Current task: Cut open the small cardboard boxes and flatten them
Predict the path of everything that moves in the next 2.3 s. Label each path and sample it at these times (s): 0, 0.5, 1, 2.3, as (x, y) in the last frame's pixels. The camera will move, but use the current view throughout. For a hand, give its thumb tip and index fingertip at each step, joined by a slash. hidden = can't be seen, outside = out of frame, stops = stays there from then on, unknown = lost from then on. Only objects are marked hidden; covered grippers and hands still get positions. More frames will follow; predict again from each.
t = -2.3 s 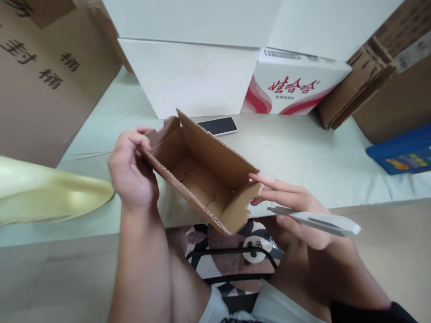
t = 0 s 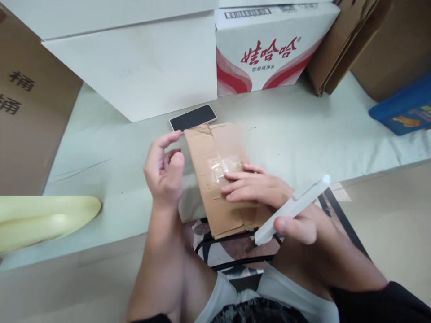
small brown cardboard box: (226, 179) (233, 183) (235, 184) (237, 183)
white utility knife: (291, 212) (318, 174) (305, 179) (308, 167)
left hand: (188, 155)/(190, 142) (214, 178)/(228, 158) (216, 179)/(224, 163) (215, 177)/(224, 168)
right hand: (270, 237)/(224, 205) (289, 161)/(270, 159) (248, 166)/(250, 169) (252, 168)/(256, 177)

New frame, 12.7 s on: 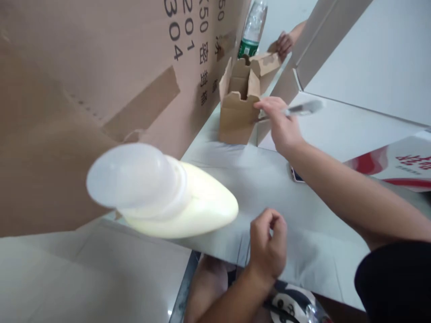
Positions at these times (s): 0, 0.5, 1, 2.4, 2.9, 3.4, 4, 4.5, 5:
small brown cardboard box with label remnant: (239, 103) (297, 170) hidden outside (430, 273) (417, 289) (369, 246) (412, 223) (409, 254)
white utility knife: (300, 109) outside outside outside outside outside outside outside outside
left hand: (284, 217)/(284, 231) (290, 229)/(283, 239) unknown
right hand: (263, 104)/(251, 111) outside outside/(395, 248) outside outside unknown

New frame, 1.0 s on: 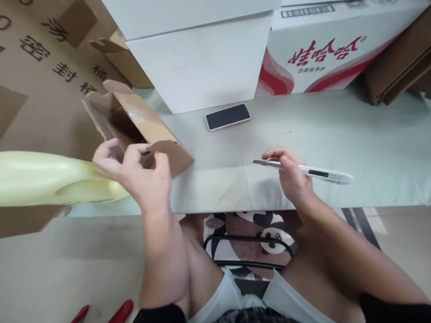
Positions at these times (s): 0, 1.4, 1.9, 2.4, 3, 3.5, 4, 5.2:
small brown cardboard box with label remnant: hidden (272, 183) (253, 167) (250, 183) (232, 166) (243, 132) (275, 158) (296, 200)
white utility knife: (308, 171) (379, 237) (331, 202) (323, 188) (317, 175) (322, 182) (325, 178) (368, 185)
right hand: (277, 156)/(263, 159) (332, 260)/(343, 217) (281, 202)/(312, 188) unknown

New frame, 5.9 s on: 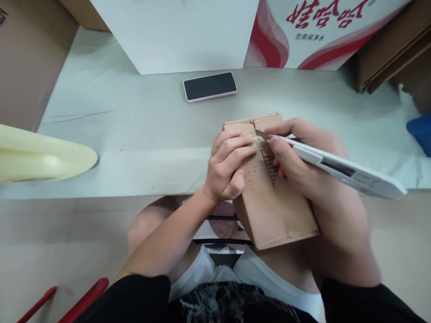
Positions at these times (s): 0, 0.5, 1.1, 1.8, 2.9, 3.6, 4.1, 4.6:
small brown cardboard box with label remnant: (271, 182) (270, 182) (270, 182) (272, 180) (203, 64) (266, 124) (249, 127) (239, 112)
white utility knife: (333, 165) (337, 171) (343, 174) (366, 174) (326, 148) (371, 159) (329, 146) (308, 142)
left hand: (244, 172)/(259, 152) (243, 174)/(260, 152) (244, 173)/(258, 153) (245, 172)/(260, 152) (180, 119)/(189, 123) (212, 139)/(205, 142) (202, 132)/(203, 130) (216, 143)/(203, 124)
right hand: (270, 141)/(260, 137) (273, 145)/(262, 140) (274, 149)/(263, 146) (300, 159)/(291, 169) (312, 114)/(303, 120) (352, 118)/(345, 119) (283, 148)/(307, 128) (273, 135)/(309, 124)

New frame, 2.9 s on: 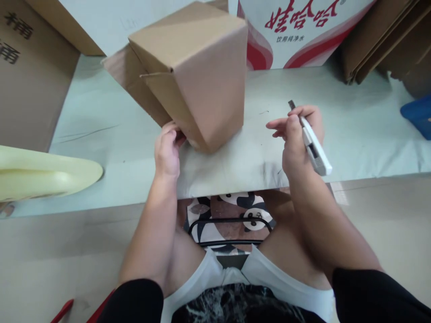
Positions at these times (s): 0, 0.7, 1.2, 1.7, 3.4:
small brown cardboard box with label remnant: (189, 76) (252, 125) (237, 129) (226, 116) (211, 132)
white utility knife: (311, 142) (351, 148) (313, 139) (296, 137) (293, 143)
left hand: (173, 128)/(183, 131) (205, 143)/(199, 147) (195, 137)/(195, 136) (207, 147)/(195, 130) (151, 120)/(171, 130)
right hand: (293, 111)/(288, 117) (327, 112)/(325, 113) (269, 145)/(293, 124) (262, 134)/(295, 120) (274, 127)/(284, 124)

